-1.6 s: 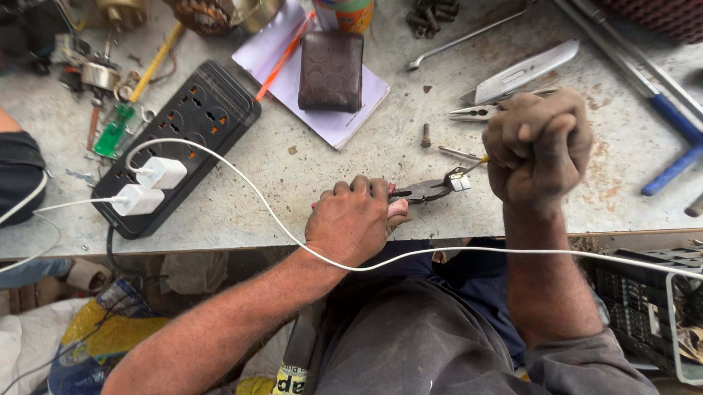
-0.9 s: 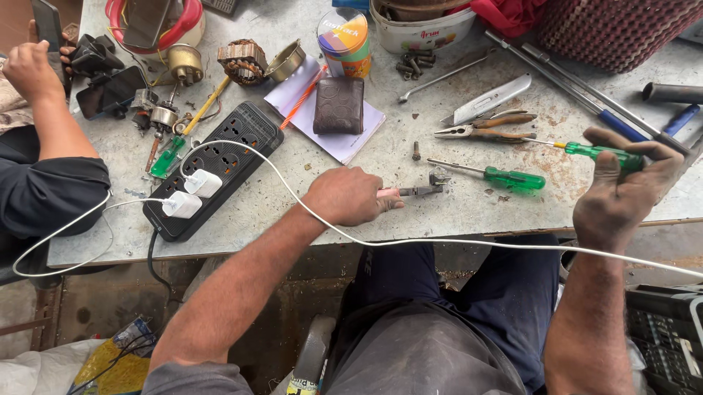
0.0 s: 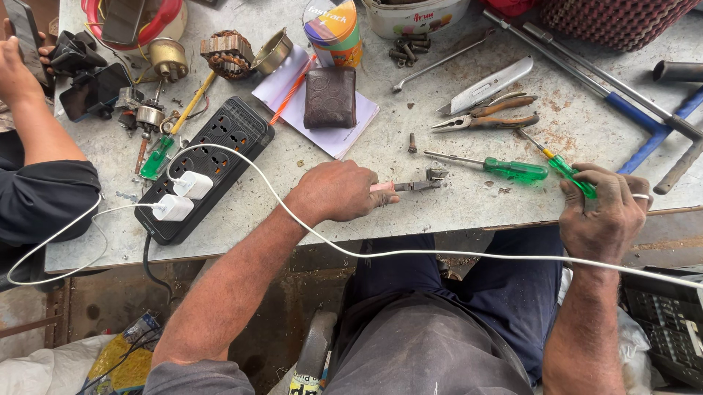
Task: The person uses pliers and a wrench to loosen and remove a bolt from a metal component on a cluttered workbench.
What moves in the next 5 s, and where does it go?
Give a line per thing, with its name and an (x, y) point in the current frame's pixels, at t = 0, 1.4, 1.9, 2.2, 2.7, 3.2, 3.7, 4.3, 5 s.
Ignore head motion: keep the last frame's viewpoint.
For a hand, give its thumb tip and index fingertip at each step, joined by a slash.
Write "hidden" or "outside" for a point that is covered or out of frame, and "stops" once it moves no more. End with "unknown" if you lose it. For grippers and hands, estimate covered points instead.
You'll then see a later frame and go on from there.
red-handled combination pliers: (391, 189) (392, 195) (398, 191) (397, 190) (393, 193) (370, 192) (344, 208) (351, 218) (362, 203)
small dark metal component: (436, 176) (443, 183) (452, 183) (456, 179) (458, 173) (431, 171) (368, 173) (306, 175) (306, 175)
left hand: (396, 198)/(359, 206) (397, 211)/(366, 188) (396, 208)/(373, 191) (390, 205)/(367, 207) (373, 202)/(363, 201) (348, 206)/(341, 199) (325, 216)/(335, 203) (339, 223)/(336, 201) (361, 225)/(338, 215)
right hand: (565, 186)/(578, 188) (443, 194)/(450, 182) (440, 191)/(462, 178) (449, 185)/(467, 175) (462, 180)/(470, 173) (432, 178)/(434, 165) (328, 184)/(324, 158) (312, 181)/(305, 161) (471, 180)/(479, 158)

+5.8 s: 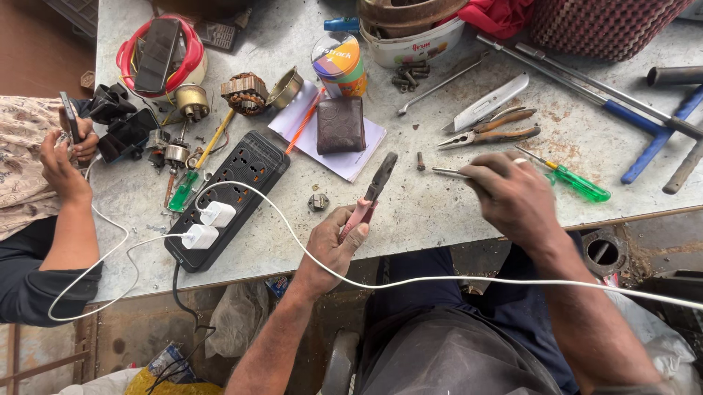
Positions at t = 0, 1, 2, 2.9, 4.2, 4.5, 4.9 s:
red-handled combination pliers: (367, 202) (407, 208) (408, 213) (438, 231) (447, 235) (445, 237) (440, 237)
rusty bolt: (421, 161) (425, 165) (424, 166) (439, 191) (457, 196) stops
left hand: (369, 227)/(366, 225) (405, 239)/(412, 230) (405, 237)/(418, 224) (419, 241)/(457, 246) (450, 274)/(468, 245) (446, 277)/(466, 260) (456, 269)/(462, 254)
right hand: (467, 183)/(468, 172) (425, 178)/(428, 164) (424, 177)/(428, 164) (452, 194)/(460, 180) (461, 187)/(461, 183) (460, 191)/(461, 185) (455, 193)/(456, 187)

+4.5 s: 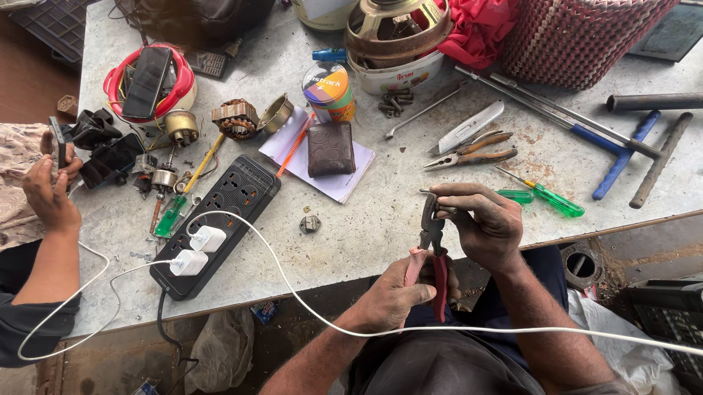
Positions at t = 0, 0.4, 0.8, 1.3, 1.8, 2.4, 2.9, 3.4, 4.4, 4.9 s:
red-handled combination pliers: (429, 252) (425, 253) (426, 262) (424, 278) (417, 277) (421, 279) (419, 272) (422, 271) (434, 274) (434, 276)
rusty bolt: (438, 214) (435, 216) (431, 225) (421, 231) (410, 233) (416, 235) (413, 229) (425, 239) (449, 245) (447, 243)
silver offset ring wrench: (424, 111) (424, 111) (424, 111) (424, 111) (424, 111) (412, 113) (480, 180) (464, 274) (455, 293) (457, 289)
left hand: (433, 292)/(451, 273) (442, 283)/(447, 268) (446, 295)/(450, 282) (439, 298)/(449, 293) (427, 290)/(443, 289) (431, 297)/(448, 293) (435, 289)/(442, 286) (445, 289)/(447, 293) (453, 291)/(448, 284) (454, 293)/(444, 272)
right hand: (441, 207)/(442, 202) (437, 210)/(438, 204) (433, 219)/(433, 212) (473, 180)/(472, 160) (475, 158)/(468, 139) (433, 100)/(415, 99) (490, 205)/(497, 197) (466, 295)/(468, 269) (458, 324)/(461, 287) (453, 324)/(460, 288)

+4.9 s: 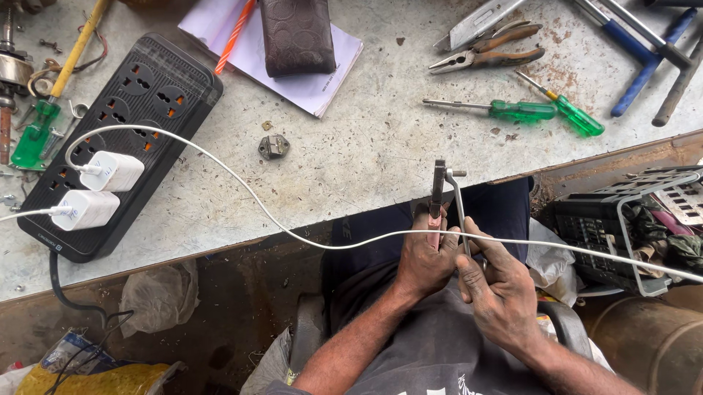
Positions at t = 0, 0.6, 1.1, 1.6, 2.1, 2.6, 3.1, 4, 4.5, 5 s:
red-handled combination pliers: (436, 211) (436, 211) (436, 212) (435, 206) (433, 207) (430, 206) (424, 201) stops
rusty bolt: (455, 173) (454, 171) (449, 170) (445, 166) (442, 160) (435, 156) (425, 150) (420, 145) (422, 149) (428, 149)
silver offset ring wrench: (462, 225) (459, 225) (452, 223) (450, 207) (455, 195) (466, 172) (453, 177) (455, 167) stops
left hand: (458, 229)/(449, 206) (460, 233)/(452, 221) (461, 223)/(462, 228) (458, 230)/(461, 229) (453, 232)/(446, 205) (452, 233)/(455, 212) (439, 227)/(454, 221) (435, 226)/(449, 218) (438, 225)/(444, 221) (442, 228)/(448, 222)
right hand: (462, 265)/(469, 225) (463, 265)/(469, 222) (448, 259)/(457, 218) (454, 239)/(454, 208) (463, 219)/(457, 193) (498, 207)/(468, 180) (485, 213)/(452, 181) (493, 204)/(457, 172) (483, 205)/(454, 174) (495, 199)/(458, 173)

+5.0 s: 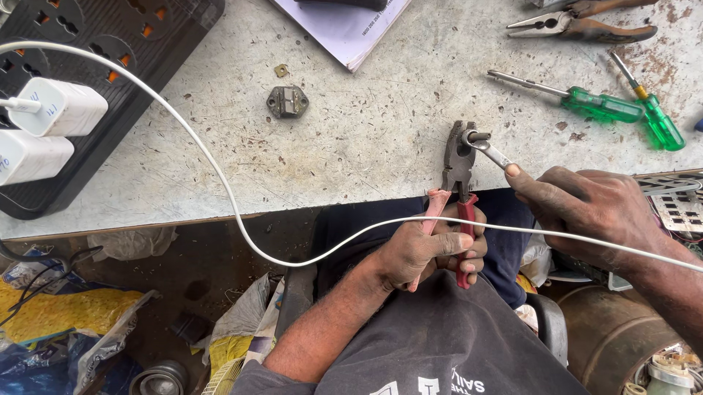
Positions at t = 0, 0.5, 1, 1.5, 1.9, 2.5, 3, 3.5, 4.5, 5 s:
red-handled combination pliers: (454, 200) (450, 197) (440, 200) (439, 210) (440, 211) (440, 219) (446, 219) (443, 219) (444, 221) (443, 226)
rusty bolt: (479, 136) (478, 137) (484, 152) (491, 175) (485, 172) (490, 189) (496, 194) (493, 194) (497, 196) (496, 201)
silver offset ring wrench: (512, 169) (514, 172) (537, 181) (550, 163) (547, 211) (482, 236) (468, 243) (470, 235) (489, 236) (494, 236)
left hand: (472, 238)/(477, 230) (466, 241)/(471, 226) (446, 244)/(445, 237) (438, 250)/(445, 245) (442, 253)/(455, 243) (447, 258)/(459, 239) (444, 250)/(455, 240) (444, 253)/(460, 245) (439, 262)/(453, 249) (438, 268)/(451, 257)
right hand: (535, 209)/(506, 173) (556, 217)/(505, 174) (579, 229)/(527, 183) (606, 169)/(531, 169) (552, 212)/(544, 215) (491, 245)/(470, 256) (475, 244)/(449, 260) (467, 244)/(447, 259) (485, 241)/(476, 264) (496, 237)/(489, 258)

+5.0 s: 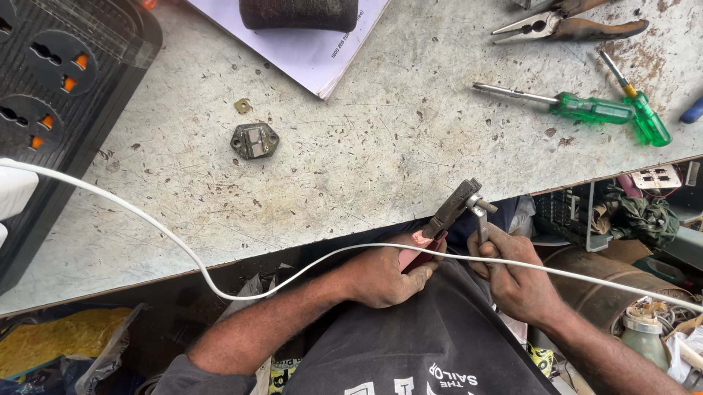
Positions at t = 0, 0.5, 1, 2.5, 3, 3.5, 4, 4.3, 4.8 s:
rusty bolt: (484, 204) (489, 212) (482, 195) (466, 198) (485, 202) (484, 206) (468, 206) (468, 200) (466, 198)
silver offset ring wrench: (483, 239) (505, 233) (528, 246) (488, 259) (476, 263) (498, 294) (480, 275) (475, 253) (474, 231)
left hand: (429, 276)/(442, 263) (423, 277)/(433, 265) (427, 276)/(439, 264) (427, 275)/(435, 260) (441, 261)/(445, 246) (436, 234)/(430, 211) (438, 248)/(436, 219) (441, 259)/(444, 241) (442, 273)/(447, 256)
right hand: (486, 241)/(480, 262) (508, 234)/(505, 247) (529, 248)/(520, 261) (497, 273)/(498, 239) (488, 270)/(484, 226) (510, 294)/(495, 243) (474, 295)/(488, 240) (460, 270)/(485, 230) (454, 245)/(485, 222)

